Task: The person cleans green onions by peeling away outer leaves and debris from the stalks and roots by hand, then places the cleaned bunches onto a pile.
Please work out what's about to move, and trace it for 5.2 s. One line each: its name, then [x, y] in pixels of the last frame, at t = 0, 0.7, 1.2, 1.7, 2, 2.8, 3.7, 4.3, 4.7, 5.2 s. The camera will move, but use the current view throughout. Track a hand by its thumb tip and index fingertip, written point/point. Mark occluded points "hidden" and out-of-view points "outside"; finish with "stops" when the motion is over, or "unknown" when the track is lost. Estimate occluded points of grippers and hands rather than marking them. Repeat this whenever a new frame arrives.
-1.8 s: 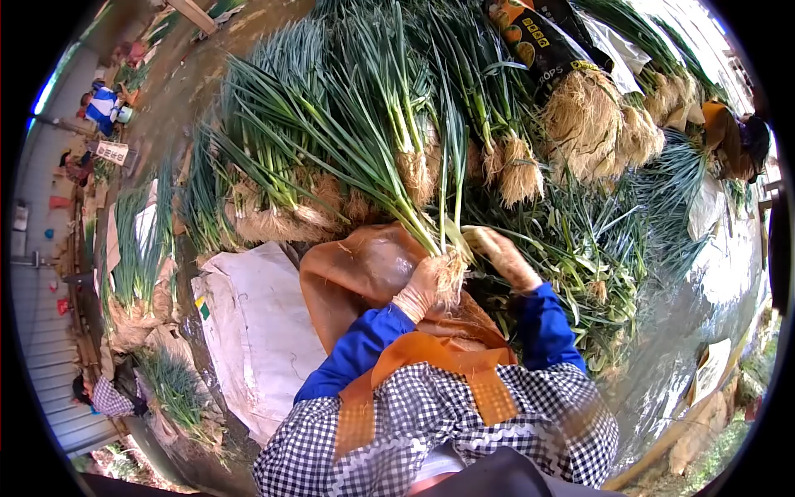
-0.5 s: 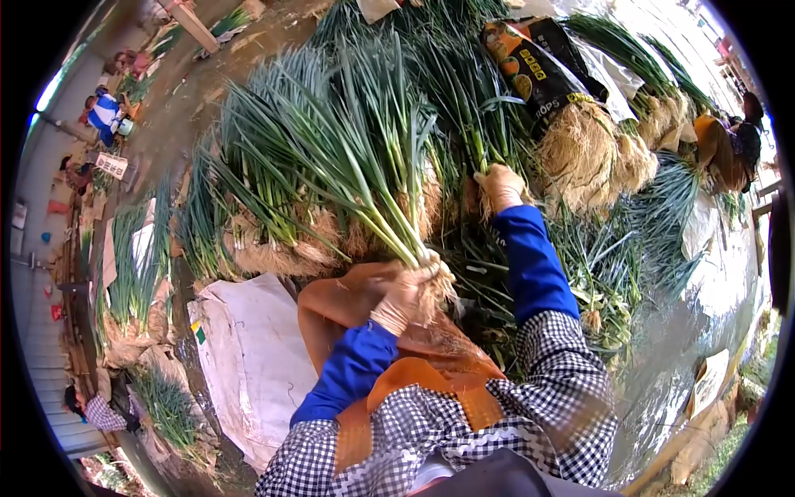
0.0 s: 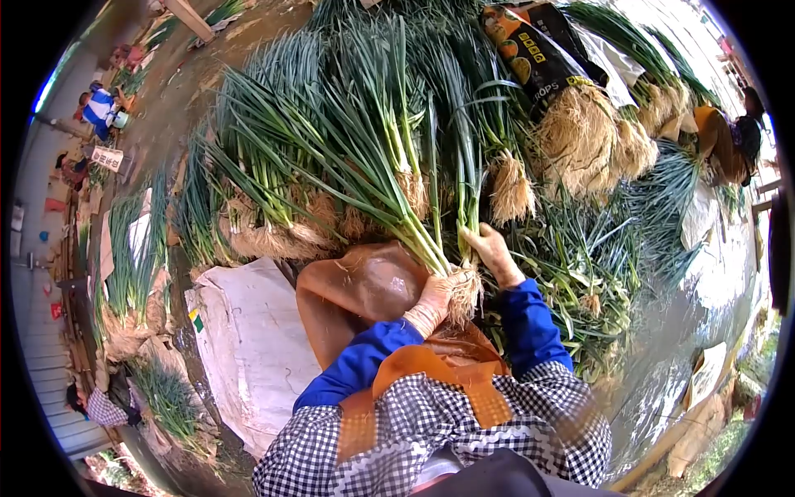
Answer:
left hand: [467, 271]/[467, 269] [460, 270]/[454, 267] [456, 266]/[460, 262] [459, 274]/[458, 268] [451, 271]/[457, 266] [445, 272]/[452, 268] [460, 285]/[458, 268] stops
right hand: [464, 233]/[467, 238] [441, 232]/[459, 233] [533, 289]/[544, 284] [477, 210]/[457, 218] [467, 218]/[458, 223] [466, 283]/[481, 300] [460, 236]/[477, 238] [543, 282]/[550, 288] [448, 217]/[440, 226] [523, 283]/[535, 281]

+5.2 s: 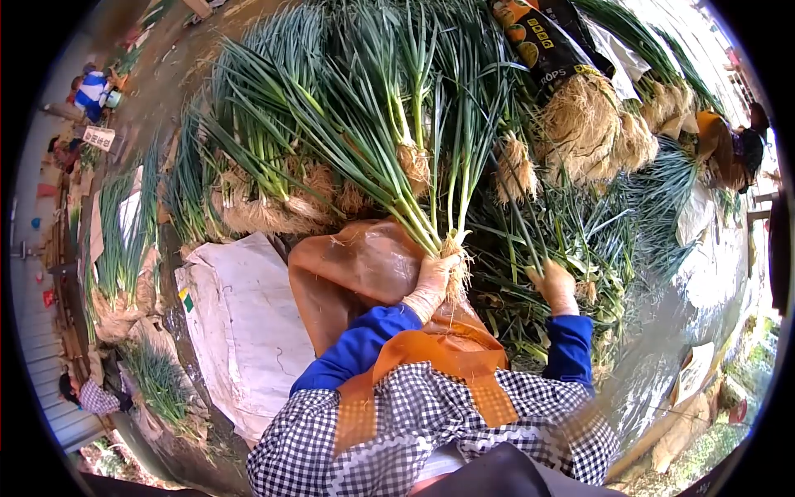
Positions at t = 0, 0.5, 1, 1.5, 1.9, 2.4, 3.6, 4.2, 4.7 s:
left hand: [459, 259]/[459, 246] [460, 252]/[458, 250] [461, 253]/[459, 246] [443, 247]/[452, 246] [438, 240]/[452, 240] [450, 242]/[457, 243] [452, 248]/[466, 237] [465, 265]/[473, 259] [452, 255]/[462, 249]
right hand: [523, 265]/[535, 264] [463, 248]/[469, 239] [496, 257]/[499, 252] [455, 230]/[455, 238] [462, 240]/[458, 226] [474, 235]/[467, 235] [500, 228]/[501, 234] [485, 203]/[484, 216] [489, 250]/[488, 264]

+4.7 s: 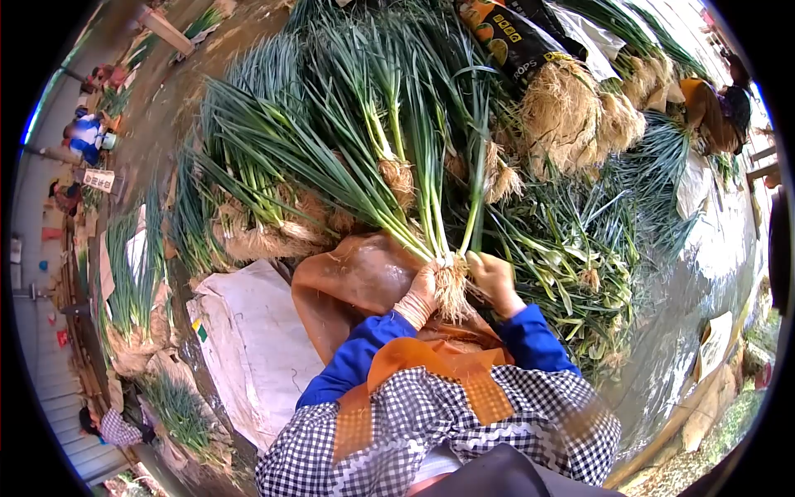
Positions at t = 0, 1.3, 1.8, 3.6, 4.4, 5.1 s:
left hand: [443, 260]/[454, 254] [459, 275]/[460, 265] [459, 272]/[458, 267] [442, 267]/[444, 257] [443, 266]/[446, 251] [448, 272]/[453, 260]
right hand: [478, 251]/[480, 265] [447, 229]/[463, 221] [494, 247]/[511, 245] [470, 236]/[465, 243] [516, 258]/[524, 255] [464, 230]/[457, 228]

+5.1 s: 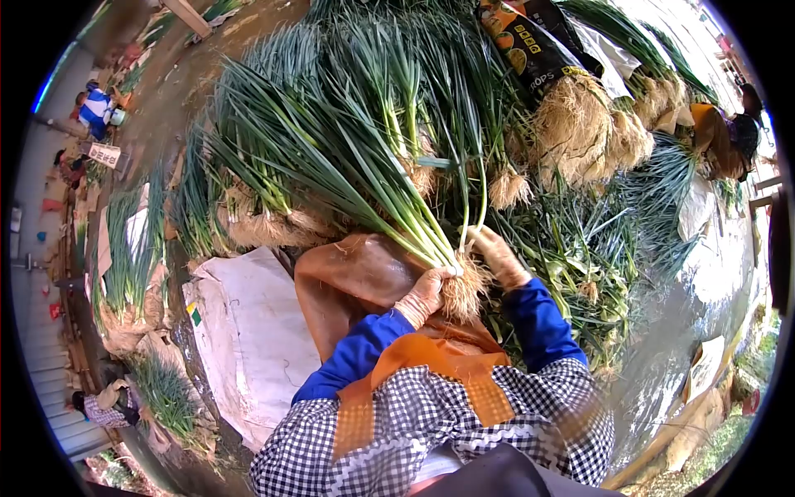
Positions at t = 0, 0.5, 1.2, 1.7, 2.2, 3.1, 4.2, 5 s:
bunch of green onions: [393, 204] [391, 200] [380, 199] [137, 185] [289, 164] [383, 206] [391, 213] [383, 214]
left hand: [453, 273]/[458, 261] [450, 263]/[455, 254] [426, 277]/[448, 259] [105, 382]/[107, 362] [342, 221]/[351, 190] [443, 258]/[447, 250] [457, 274]/[464, 268] [451, 269]/[458, 265]
right hand: [472, 233]/[465, 230] [480, 226]/[478, 230] [423, 176]/[423, 156] [525, 225]/[522, 228] [499, 171]/[506, 173] [521, 245]/[517, 253] [457, 224]/[468, 234] [439, 208]/[449, 213]

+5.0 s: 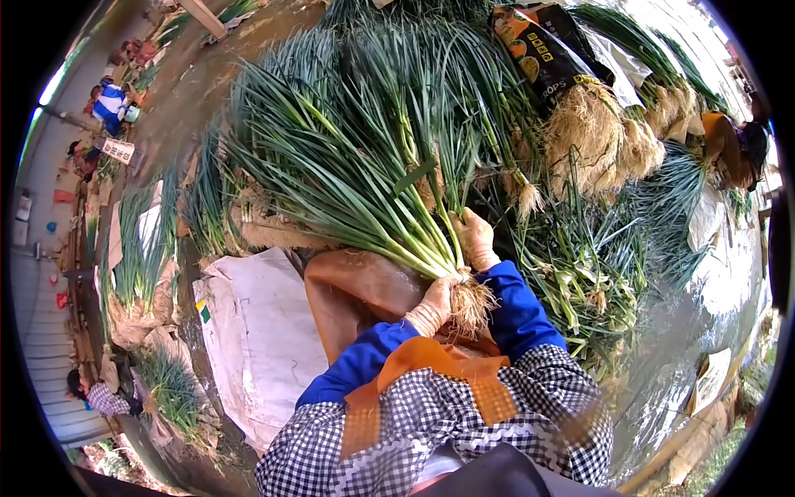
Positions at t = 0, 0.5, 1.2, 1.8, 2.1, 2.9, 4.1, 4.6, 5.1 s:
bunch of green onions: [395, 219] [396, 213] [396, 219] [389, 219] [395, 220] [388, 217] [383, 210] stops
left hand: [461, 276]/[468, 271] [456, 268]/[465, 258] [458, 275]/[470, 262] [447, 276]/[461, 261] [449, 277]/[461, 264] [437, 270]/[455, 258] [442, 256]/[449, 237] [444, 262]/[452, 248] [436, 265]/[448, 242]
right hand: [451, 214]/[461, 219] [515, 243]/[511, 256] [522, 261]/[517, 271] [445, 202]/[424, 207] [467, 234]/[461, 241] [499, 273]/[503, 274] [475, 203]/[487, 201] [459, 251]/[467, 255] [522, 184]/[527, 183]

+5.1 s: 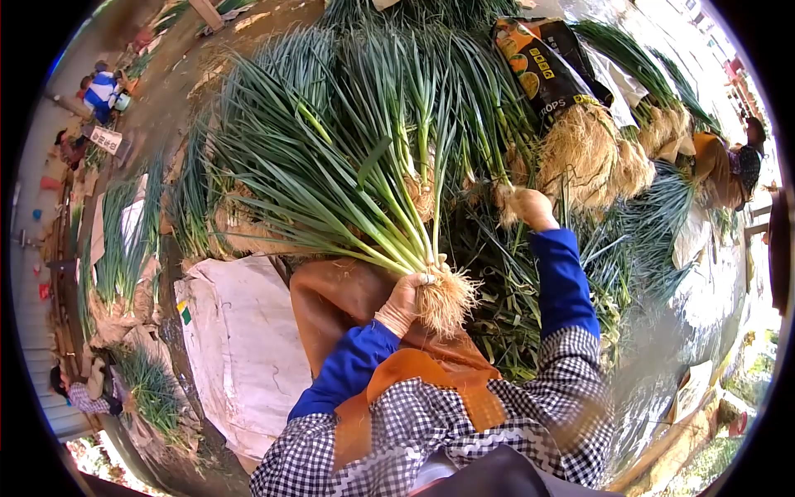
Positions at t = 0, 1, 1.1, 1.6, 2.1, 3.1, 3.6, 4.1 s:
bunch of green onions: [375, 219] [389, 230] [388, 234] [393, 232] [393, 229] [392, 221] [387, 221] [385, 219]
left hand: [428, 280]/[440, 256] [448, 291]/[456, 281] [452, 292]/[459, 285] [439, 286]/[449, 275] [439, 282]/[449, 270] [430, 273]/[438, 260] [427, 276]/[434, 265] [425, 276]/[434, 265]
right hand: [514, 200]/[519, 199] [451, 232]/[460, 236] [448, 239]/[455, 242] [489, 252]/[477, 257] [466, 291]/[476, 292] [531, 269]/[530, 278] [453, 253]/[446, 259] [450, 218]/[443, 225]

